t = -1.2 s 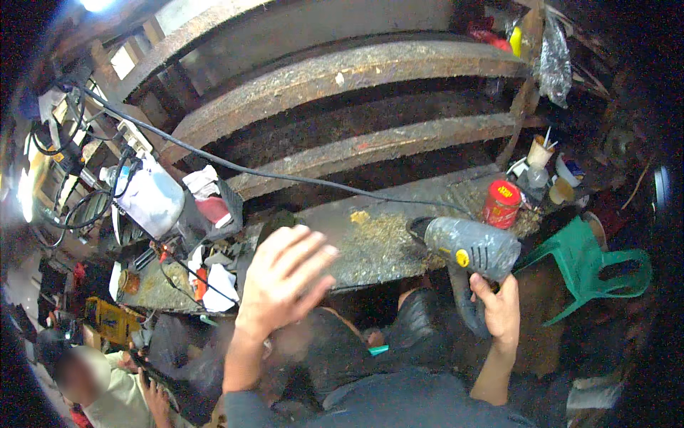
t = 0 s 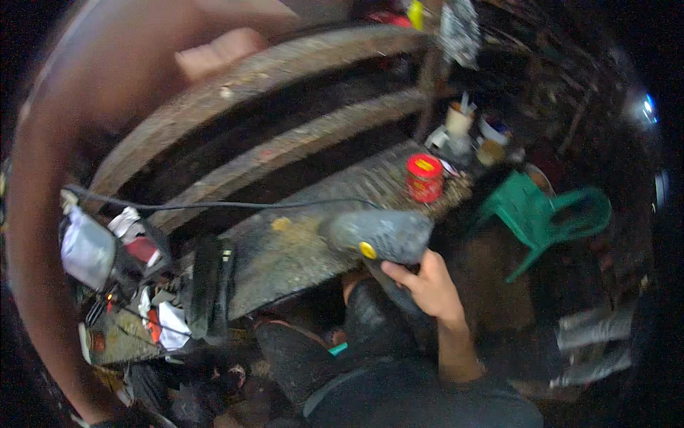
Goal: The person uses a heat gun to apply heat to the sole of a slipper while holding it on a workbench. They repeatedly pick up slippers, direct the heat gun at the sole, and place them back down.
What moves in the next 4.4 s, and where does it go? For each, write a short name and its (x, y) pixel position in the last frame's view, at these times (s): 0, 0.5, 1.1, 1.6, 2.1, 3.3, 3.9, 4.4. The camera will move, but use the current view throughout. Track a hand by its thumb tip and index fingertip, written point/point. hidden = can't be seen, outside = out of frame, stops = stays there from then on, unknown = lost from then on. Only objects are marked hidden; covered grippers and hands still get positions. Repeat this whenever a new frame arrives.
gray heat gun: (379, 238) (378, 238) (372, 242) (388, 222) (405, 189) (386, 212) (407, 202) (378, 212)
black slipper soles: hidden hidden hidden hidden (188, 313) (288, 267) (281, 265) (276, 263)
right hand: (382, 266)/(390, 256) (376, 267)/(386, 244) (373, 274)/(383, 255) (386, 246)/(397, 241) (410, 211)/(414, 213) (409, 224)/(413, 225) (433, 222)/(434, 220) (398, 229)/(403, 222)

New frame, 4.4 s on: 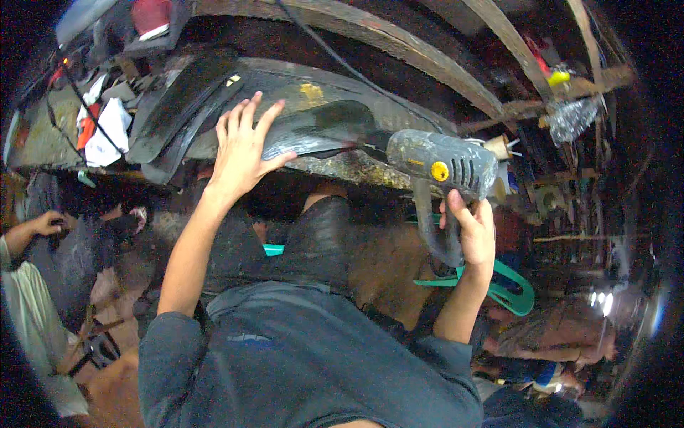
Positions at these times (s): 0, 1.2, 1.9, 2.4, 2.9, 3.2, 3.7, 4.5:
gray heat gun: (438, 164) (406, 110) (328, 107) (371, 147) (432, 126) (388, 124) (413, 148) (438, 157)
black slipper soles: (315, 128) (301, 130) (301, 130) (301, 130) (301, 130) (301, 130) (315, 130) (290, 110)
left hand: (289, 158)/(280, 104) (261, 187)/(255, 159) (231, 194)/(231, 188) (231, 194)/(230, 190) (229, 194)/(230, 188) (227, 193)/(228, 188) (287, 173)/(285, 146) (291, 122)/(263, 76)
right hand: (447, 193)/(446, 188) (420, 124)/(420, 136) (350, 131)/(351, 130) (391, 183)/(393, 168) (444, 146)/(442, 154) (403, 154)/(401, 151) (418, 179)/(419, 171) (445, 189)/(443, 181)

